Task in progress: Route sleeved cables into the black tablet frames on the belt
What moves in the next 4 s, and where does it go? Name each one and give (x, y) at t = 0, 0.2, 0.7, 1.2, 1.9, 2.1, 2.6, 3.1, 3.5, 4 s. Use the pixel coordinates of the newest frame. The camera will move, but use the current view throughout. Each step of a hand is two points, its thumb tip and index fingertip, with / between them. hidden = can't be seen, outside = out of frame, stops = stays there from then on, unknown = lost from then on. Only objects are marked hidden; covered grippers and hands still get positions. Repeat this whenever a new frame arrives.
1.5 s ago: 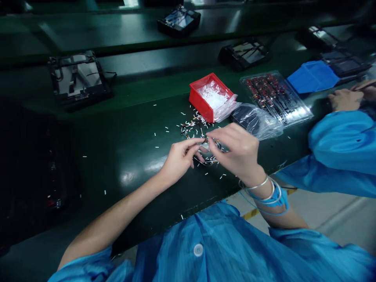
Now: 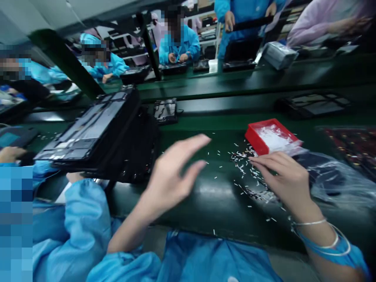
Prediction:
black tablet frame with silver panel: (91, 127) (91, 127) (133, 108) (166, 93) (213, 193) stops
thin black sleeved cable: (249, 160) (242, 164) (245, 174) (301, 182) (195, 182) (193, 184) (194, 184) (194, 183) (194, 183) (195, 179)
left hand: (204, 159)/(212, 140) (68, 127)/(53, 114) unknown
right hand: (251, 161)/(244, 162) (245, 165)/(240, 159) (248, 175)/(244, 177) (296, 180)/(303, 178) (193, 181)/(200, 179) (194, 182)/(196, 181) (196, 179)/(198, 180) stops

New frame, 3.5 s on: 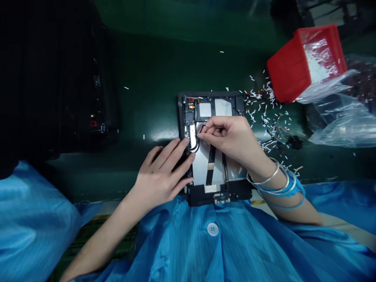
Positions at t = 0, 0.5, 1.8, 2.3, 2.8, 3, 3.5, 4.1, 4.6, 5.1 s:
black tablet frame with silver panel: (214, 149) (214, 149) (195, 145) (186, 72) outside stops
thin black sleeved cable: (197, 143) (197, 137) (190, 124) (190, 124) hidden hidden hidden hidden hidden hidden
thin black sleeved cable: hidden hidden hidden hidden hidden (286, 148) (286, 148) (283, 154) (299, 151) (322, 121)
left hand: (190, 175)/(193, 156) (195, 179)/(196, 160) (192, 174)/(175, 140) unknown
right hand: (196, 135)/(202, 138) (198, 134)/(201, 136) (248, 159)/(234, 143) (291, 167)/(283, 166) (286, 176)/(274, 177) (276, 168)/(275, 169) (274, 169)/(276, 171) (285, 168)/(276, 168) (302, 156)/(285, 161) (345, 110)/(310, 114)

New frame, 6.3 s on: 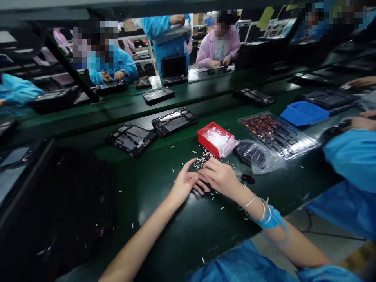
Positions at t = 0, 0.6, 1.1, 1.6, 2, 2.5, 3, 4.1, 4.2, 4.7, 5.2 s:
black tablet frame with silver panel: (175, 121) (175, 121) (175, 121) (171, 188) (180, 201) stops
thin black sleeved cable: (197, 170) (210, 166) (214, 166) (216, 166) (196, 225) (179, 259) (159, 210) (160, 201) (160, 201) (160, 197) (160, 194)
left hand: (206, 174)/(198, 159) (152, 136)/(146, 135) (162, 120)/(162, 123) (184, 226)/(184, 224) (200, 238)/(198, 225) (188, 258)/outside (149, 235)/(151, 225) (149, 229)/(159, 213) (155, 226)/(161, 210) (168, 224)/(167, 204) (167, 224)/(167, 205)
right hand: (201, 172)/(199, 174) (214, 164)/(209, 167) (217, 164)/(214, 170) (210, 172)/(214, 173) (197, 217)/(204, 216) (183, 251)/(183, 254) (157, 208)/(167, 205) (160, 195)/(163, 194) (160, 194)/(163, 194) (162, 193)/(164, 194) (161, 190)/(162, 191)

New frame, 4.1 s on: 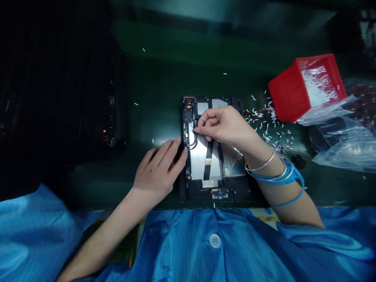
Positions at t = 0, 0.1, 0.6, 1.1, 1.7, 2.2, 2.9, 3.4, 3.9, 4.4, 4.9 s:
black tablet frame with silver panel: (215, 149) (215, 149) (215, 149) (215, 149) (215, 149) (219, 103) (242, 22) stops
thin black sleeved cable: (194, 139) (195, 140) (195, 134) (196, 131) (198, 139) (198, 139) hidden hidden hidden hidden hidden
left hand: (171, 163)/(186, 152) (180, 164)/(190, 150) (197, 168)/(199, 146) (196, 168)/(199, 147) (189, 165)/(192, 141) (195, 120)/(195, 108) (282, 160)/(288, 155) (262, 176)/(272, 164) (272, 190)/(287, 186) (273, 208)/(279, 196) (284, 206)/(287, 195)
right hand: (193, 131)/(199, 132) (194, 131)/(198, 132) (197, 130)/(199, 133) (196, 127)/(197, 128) (248, 157)/(250, 150) (310, 167)/(290, 157) (292, 165)/(285, 165) (318, 182)/(314, 183) (307, 197)/(301, 195) (316, 171)/(308, 169) (307, 169)/(302, 171)

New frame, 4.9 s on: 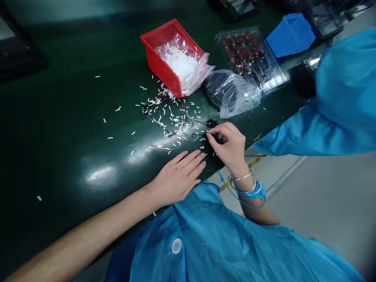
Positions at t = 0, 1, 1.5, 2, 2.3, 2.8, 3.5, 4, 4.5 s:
thin black sleeved cable: hidden (200, 169) (203, 154) (202, 156) (204, 156) (198, 155) (183, 154) (167, 93) (136, 119)
left hand: (201, 178)/(206, 164) (200, 168)/(203, 173) (201, 182)/(204, 163) (201, 182)/(204, 162) (200, 183)/(204, 163) (187, 165)/(200, 160) (188, 160)/(182, 173) (152, 128)/(159, 123) (144, 126)/(144, 93)
right hand: (209, 133)/(207, 136) (203, 169)/(200, 171) (204, 147)/(201, 149) (209, 153)/(201, 148) (211, 155)/(202, 147) (201, 161)/(197, 159) (187, 159)/(188, 161) (178, 83)/(172, 92) (137, 121)/(137, 126)

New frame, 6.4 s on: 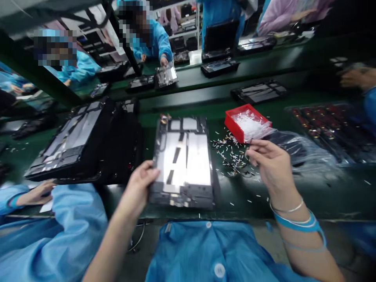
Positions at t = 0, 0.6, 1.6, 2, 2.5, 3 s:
black tablet frame with silver panel: (183, 161) (193, 177) stops
thin black sleeved cable: (248, 146) (174, 172) (177, 171) (178, 170) (177, 167) (177, 164)
left hand: (164, 169)/(154, 163) (161, 187)/(165, 181) (176, 194)/(178, 178) (178, 194)/(180, 178) stops
right hand: (243, 151)/(250, 144) (172, 167)/(175, 165) (177, 166)/(178, 166) (178, 165)/(179, 166) (179, 165)/(178, 166) (179, 162)/(179, 161)

